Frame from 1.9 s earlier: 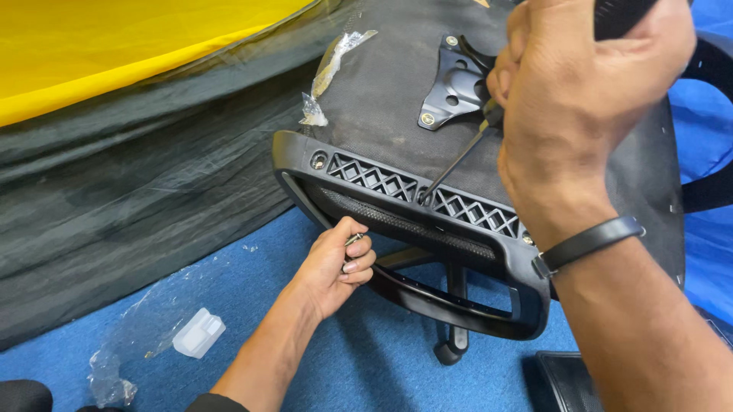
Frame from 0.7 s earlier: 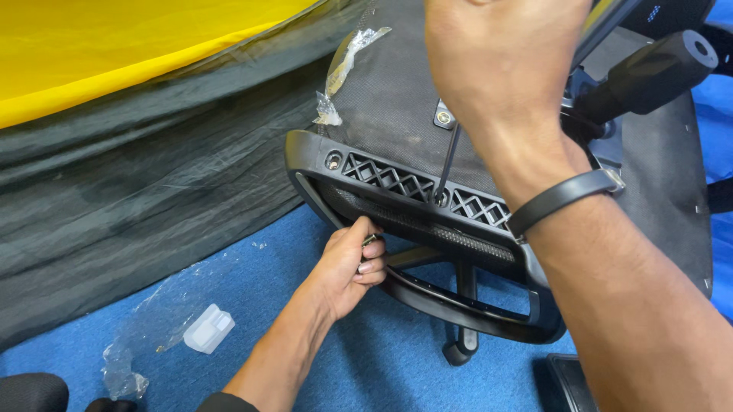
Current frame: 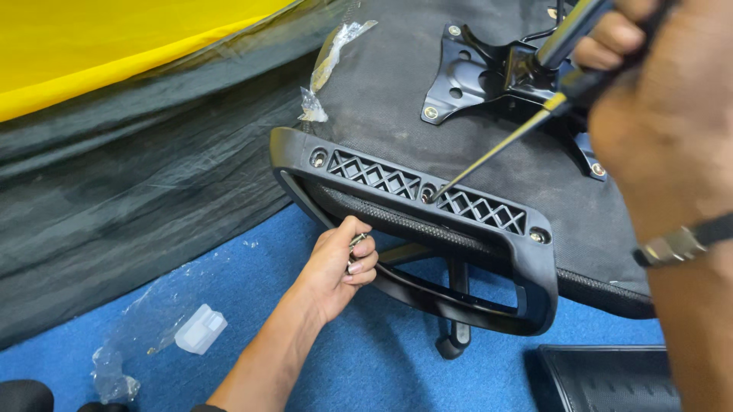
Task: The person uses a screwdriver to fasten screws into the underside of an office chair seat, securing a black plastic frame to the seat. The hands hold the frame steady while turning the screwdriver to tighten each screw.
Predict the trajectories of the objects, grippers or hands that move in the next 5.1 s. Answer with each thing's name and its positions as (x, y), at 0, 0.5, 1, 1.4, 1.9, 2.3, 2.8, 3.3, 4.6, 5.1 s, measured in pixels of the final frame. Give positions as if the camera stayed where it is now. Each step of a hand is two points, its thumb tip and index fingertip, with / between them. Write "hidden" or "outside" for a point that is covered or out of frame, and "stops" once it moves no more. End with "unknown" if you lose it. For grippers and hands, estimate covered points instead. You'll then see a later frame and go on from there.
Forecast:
black and yellow screwdriver: (584, 87) (563, 174) (488, 214) (498, 171) (451, 165) (475, 162) (475, 157) (472, 163) (589, 49) (567, 52)
single metal screw: hidden hidden (442, 226) (443, 188) (439, 192) (436, 195) (436, 187) (431, 191) stops
bunch of metal screws: (356, 244) (370, 272) (430, 250) (405, 249) hidden hidden hidden hidden hidden hidden
left hand: (367, 224)/(354, 240) (386, 230)/(404, 254) (424, 187)/(445, 243) (405, 194)/(431, 238) (417, 199)/(423, 246) (420, 200)/(423, 249) (418, 199)/(422, 249) (428, 200)/(425, 248) (423, 201)/(425, 257) (426, 201)/(428, 258)
right hand: outside/(664, 17) (519, 166)/(514, 159) (440, 230)/(436, 226) (452, 191)/(461, 186) (425, 195)/(443, 180) (447, 189)/(461, 177) (440, 184)/(462, 179) (440, 192)/(462, 183) (635, 8)/outside (570, 37)/outside

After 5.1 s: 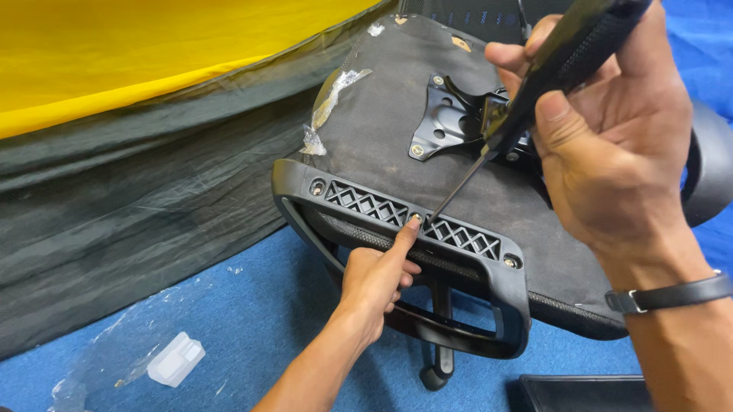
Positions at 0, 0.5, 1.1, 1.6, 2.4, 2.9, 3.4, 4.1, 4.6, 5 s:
black and yellow screwdriver: (523, 105) (535, 99) (530, 104) (523, 104) (509, 103) (529, 123) (524, 126) (507, 115) (497, 116) (501, 123)
left hand: (414, 222)/(415, 275) (408, 220)/(412, 272) (410, 221)/(414, 273) (393, 230)/(408, 275) (375, 237)/(377, 272) (398, 239)/(387, 272) (413, 228)/(397, 264) stops
right hand: (525, 95)/(572, 24) (566, 68)/(609, 18) (561, 79)/(605, 19) (546, 69)/(594, 17) (505, 110)/(587, 35) (539, 119)/(616, 47) (533, 119)/(624, 34) (527, 114)/(635, 23) (511, 112)/(614, 7) (521, 121)/(619, 19)

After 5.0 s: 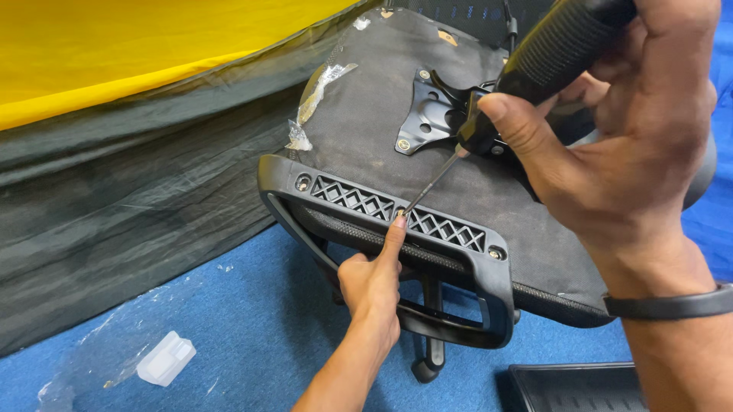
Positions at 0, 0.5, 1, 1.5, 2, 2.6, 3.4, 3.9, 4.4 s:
right hand: (510, 113)/(604, 12) (533, 104)/(604, 21) (526, 86)/outside (532, 78)/outside (539, 89)/outside (527, 76)/outside (513, 81)/outside (520, 65)/outside (535, 86)/outside

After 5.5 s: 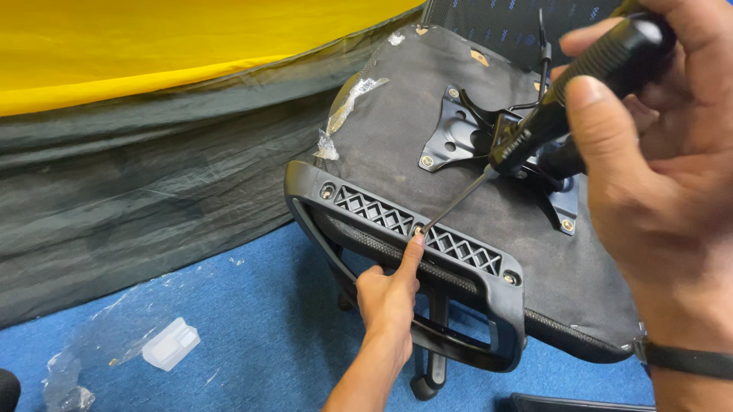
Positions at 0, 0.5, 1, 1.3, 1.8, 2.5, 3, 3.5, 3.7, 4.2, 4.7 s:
black and yellow screwdriver: (525, 140) (525, 140) (524, 144) (525, 138) (521, 139) (518, 141) (514, 142) (512, 143) (512, 145) (517, 137) (504, 138)
right hand: (575, 96)/(624, 24) (558, 113)/(624, 20) (548, 120)/(626, 10) (561, 115)/(641, 7) (546, 105)/(608, 10) (544, 109)/(603, 26) (527, 112)/outside (526, 113)/outside (523, 114)/outside (543, 100)/outside (524, 105)/outside

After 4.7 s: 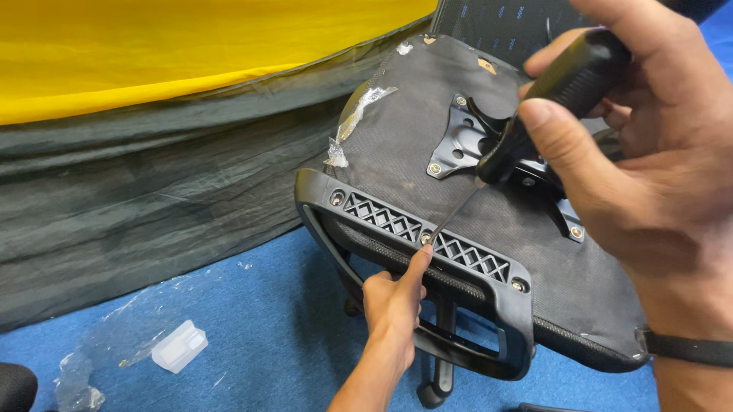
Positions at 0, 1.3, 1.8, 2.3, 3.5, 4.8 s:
right hand: (530, 117)/(584, 16) (531, 128)/(577, 21) (514, 117)/(559, 16) (514, 113)/(558, 19) (523, 124)/(560, 18) (526, 118)/(563, 11)

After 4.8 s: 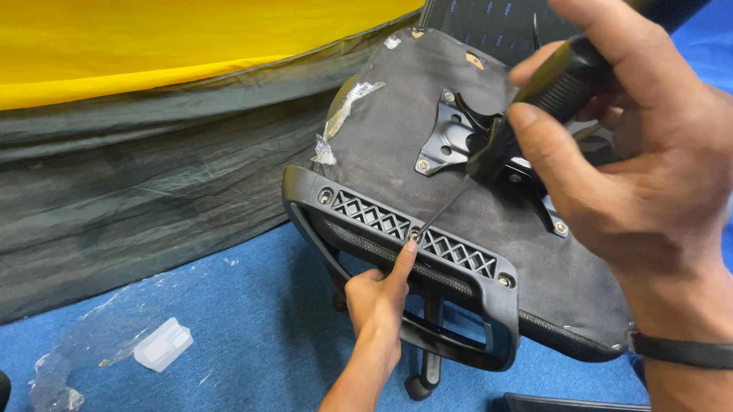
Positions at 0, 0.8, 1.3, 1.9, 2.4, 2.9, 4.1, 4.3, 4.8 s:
right hand: (523, 116)/(563, 6) (523, 116)/(570, 12) (528, 120)/(567, 19) (518, 110)/(560, 26) (531, 112)/(568, 9) (525, 124)/(564, 19) (510, 110)/(551, 8) (526, 122)/(558, 13) (510, 121)/(544, 12)

